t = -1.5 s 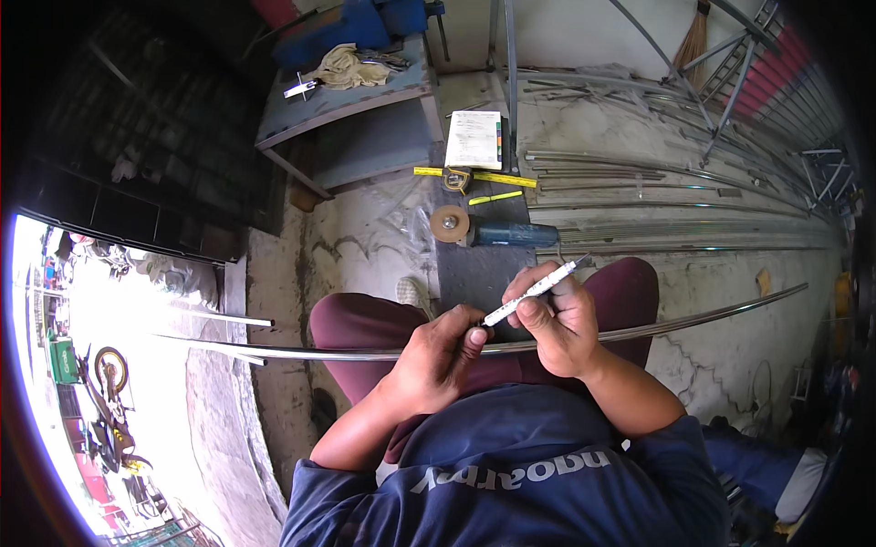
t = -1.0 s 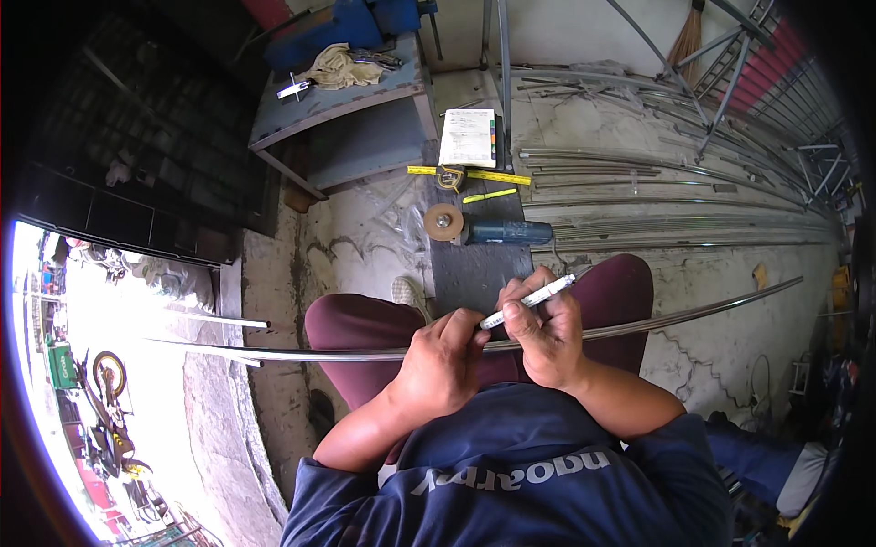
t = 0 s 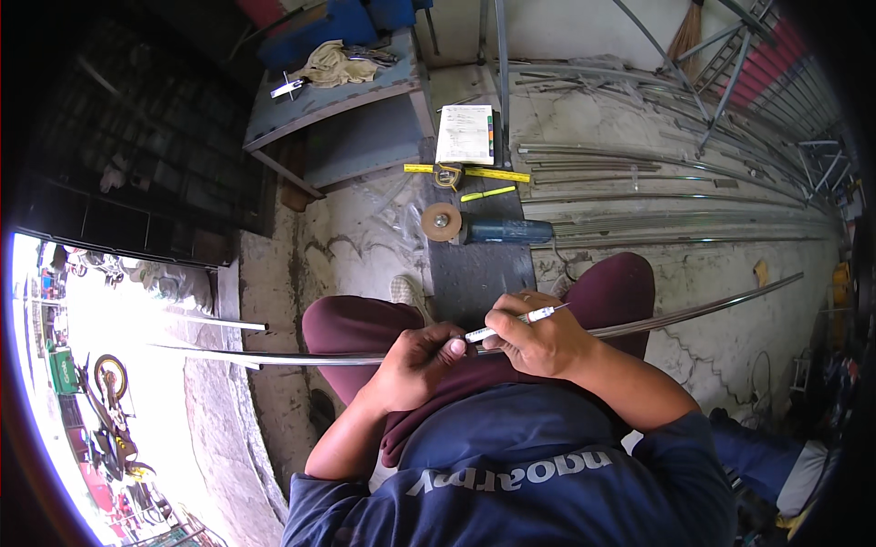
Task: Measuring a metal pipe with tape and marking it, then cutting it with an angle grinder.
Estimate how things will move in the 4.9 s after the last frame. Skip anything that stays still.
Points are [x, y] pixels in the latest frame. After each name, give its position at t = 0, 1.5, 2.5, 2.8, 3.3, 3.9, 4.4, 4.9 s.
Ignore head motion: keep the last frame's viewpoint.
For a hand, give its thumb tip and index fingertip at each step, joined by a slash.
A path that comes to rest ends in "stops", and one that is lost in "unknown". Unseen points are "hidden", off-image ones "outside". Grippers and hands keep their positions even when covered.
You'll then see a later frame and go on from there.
white marker pen: [517, 321] [487, 310] [483, 316] [486, 317] [493, 304] [510, 281] [432, 174] [464, 138]
long shiny metal pipe: [479, 350] [479, 350] [479, 350] [479, 350] [479, 350] [479, 350] [402, 355] [329, 346]
yellow tape measure: [448, 175] [448, 175] [448, 175] [448, 175] [448, 175] [448, 175] [445, 160] [443, 148]
left hand: [467, 342]/[467, 348] [460, 331]/[456, 311] [460, 338]/[455, 318] [460, 341]/[456, 325] [461, 333]/[457, 313] [390, 333]/[379, 309] [384, 318]/[368, 303] [398, 300]/[385, 286]
right hand: [486, 338]/[492, 323] [484, 316]/[495, 301] [470, 326]/[491, 310] [472, 329]/[489, 308] [476, 319]/[493, 301] [503, 303]/[522, 275] [435, 192]/[437, 161] [464, 151]/[463, 131]

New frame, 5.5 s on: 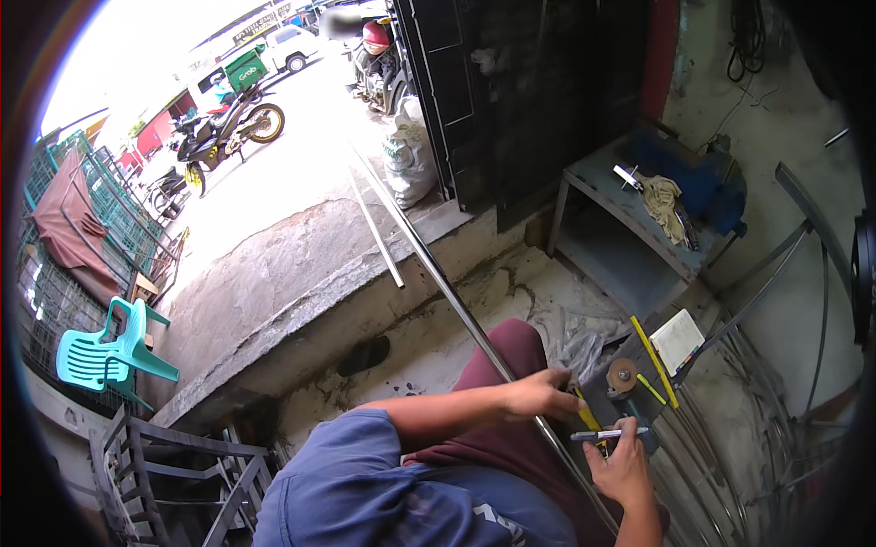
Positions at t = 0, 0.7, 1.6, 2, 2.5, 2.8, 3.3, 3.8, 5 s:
white marker pen: [609, 433] [606, 465] [611, 483] [599, 447] [598, 441] [602, 439] [598, 458] [623, 506] [626, 514]
long shiny metal pipe: [495, 358] [495, 358] [496, 367] [491, 356] [490, 361] [491, 360] [492, 391] [516, 413] [583, 470]
yellow tape measure: [587, 416] [503, 337] [495, 321] [490, 307] [489, 305] [489, 304] [510, 355] [554, 403] [609, 472]
left hand: [582, 402]/[581, 399] [521, 363]/[527, 375] [401, 200]/[404, 209] [403, 202]/[406, 209] [398, 198]/[402, 206] [397, 200]/[402, 207] [390, 208]/[390, 215] [438, 259]/[433, 250] [558, 472]/[589, 444]
right hand: [588, 446]/[619, 428] [602, 470]/[615, 461] [607, 482]/[620, 480] [598, 448]/[611, 442] [598, 443]/[609, 438] [601, 440]/[614, 435] [595, 462]/[608, 453] [620, 506]/[631, 500] [622, 514]/[632, 510]

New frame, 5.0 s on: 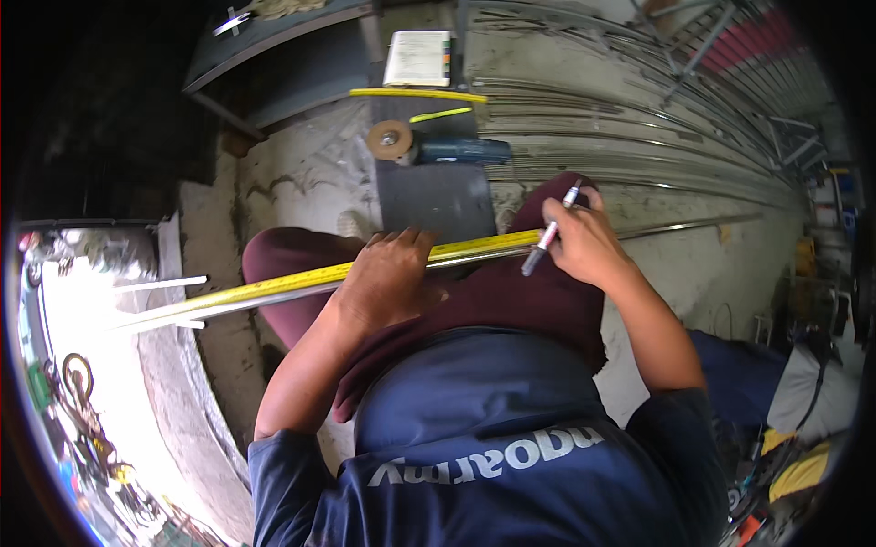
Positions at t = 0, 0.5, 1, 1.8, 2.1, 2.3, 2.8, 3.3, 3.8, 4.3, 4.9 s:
white marker pen: [552, 230] [527, 225] [582, 200] [531, 207] [544, 208] [564, 205] [590, 208] [590, 198] [589, 176] [583, 131] [614, 105]
long shiny metal pipe: [445, 263] [466, 252] [371, 261] [325, 272] [321, 269] [320, 271] [330, 270] [337, 265] [333, 262] stops
yellow tape measure: [452, 250] [483, 241] [372, 249] [313, 266] [312, 267] [311, 265] [328, 265] [326, 258] [319, 242] [292, 212] [288, 189]
left hand: [434, 287]/[422, 234] [458, 263]/[448, 245] [338, 282]/[335, 264] [242, 305]/[236, 287] [232, 303]/[227, 287] [234, 303]/[227, 286] [239, 305]/[235, 287] [236, 308]/[233, 282] [209, 301]/[214, 314] [217, 296]/[226, 290] [217, 297]/[227, 289]
right hand: [549, 233]/[551, 221] [542, 232]/[530, 215] [585, 200]/[581, 188] [523, 198]/[525, 191] [537, 200]/[537, 192] [554, 196]/[556, 189] [578, 198]/[579, 191] [580, 192]/[581, 183] [580, 170]/[580, 161] [568, 117]/[570, 107] [591, 80]/[600, 80]

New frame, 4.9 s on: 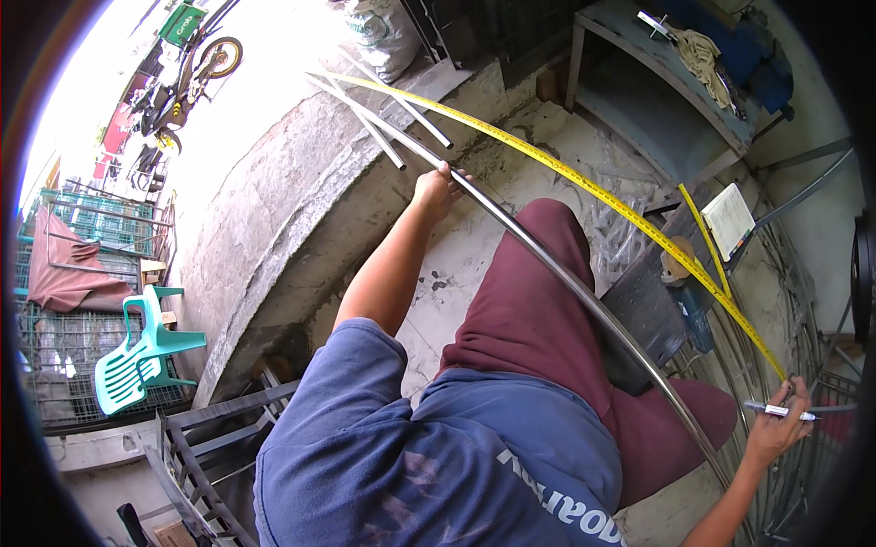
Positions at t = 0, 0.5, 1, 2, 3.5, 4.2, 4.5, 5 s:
white marker pen: [779, 412] [728, 430] [714, 439] [707, 443] [724, 476] stops
long shiny metal pipe: [547, 260] [545, 259] [564, 296] [642, 377] [641, 379] [587, 322] [559, 294] [547, 278]
yellow tape measure: [595, 190] [562, 245] [586, 293] [653, 370] [681, 404] [662, 375] [652, 364] [649, 363]
left hand: [443, 162]/[453, 167] [441, 162]/[453, 167] [431, 159]/[437, 168] [595, 300]/[624, 259] [566, 294]/[580, 276] [478, 211]/[495, 193] [449, 193]/[461, 172] [428, 166]/[440, 148]
right hand: [788, 386]/[790, 393] [724, 421]/[732, 418] [714, 434]/[720, 436] [707, 442]/[712, 442] [722, 468]/[728, 473] [724, 468]/[728, 475] stops

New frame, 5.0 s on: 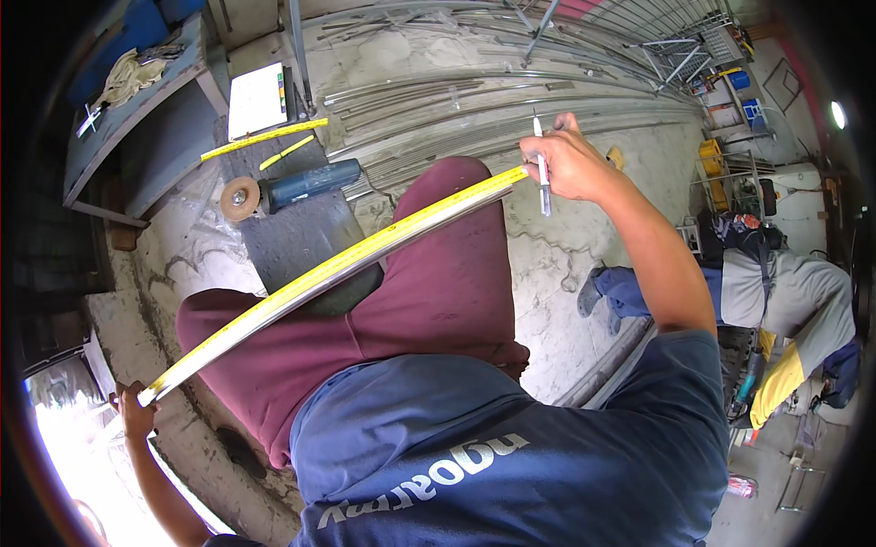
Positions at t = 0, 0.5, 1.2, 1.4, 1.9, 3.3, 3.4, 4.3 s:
white marker pen: [542, 167] [539, 165] [536, 169] [535, 168] [537, 168] [541, 169] [548, 166] [585, 151]
long shiny metal pipe: [267, 319] [264, 322] [250, 331] [250, 332] [252, 329] [253, 331] [255, 330] [265, 328]
yellow tape measure: [339, 261] [335, 261] [338, 260] [338, 258] [348, 252] [351, 253] [356, 250] [382, 235]
left hand: [158, 408]/[143, 393] [156, 412]/[143, 391] [176, 382]/[162, 365] [181, 372]/[174, 359] [189, 360]/[188, 351] stops
right hand: [529, 170]/[540, 166] [528, 168]/[539, 164] [525, 168]/[541, 167] [524, 168]/[540, 166] [525, 167]/[541, 165] [530, 169]/[545, 166] [537, 167]/[551, 163] [566, 157]/[580, 149]

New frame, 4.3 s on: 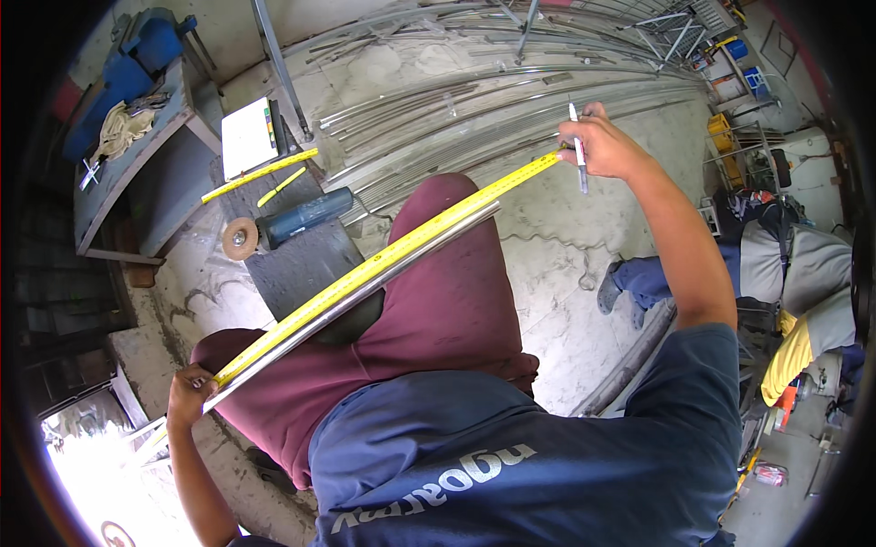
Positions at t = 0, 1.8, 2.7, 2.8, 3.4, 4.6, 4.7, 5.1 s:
white marker pen: [579, 149] [482, 138] [475, 153] [481, 155] [466, 322] [397, 189] [421, 178] [547, 110]
long shiny metal pipe: [281, 356] [221, 378] [219, 384] [222, 379] [231, 322] [202, 348] [208, 340] [337, 237]
yellow tape measure: [376, 263] [232, 341] [470, 193] [475, 194] [449, 335] [337, 307] stops
left hand: [214, 389]/[211, 382] [184, 406]/[172, 396] [163, 400]/[136, 394] [160, 402]/[135, 396] [176, 400]/[174, 397] [286, 278]/[259, 231] [257, 304]/[238, 265] [176, 434]/[169, 426]
right hand: [560, 158]/[573, 147] [469, 163]/[474, 127] [464, 226]/[468, 148] [465, 227]/[475, 145] [437, 336]/[453, 314] [360, 187]/[342, 184] [380, 178]/[359, 176] [516, 86]/[508, 91]

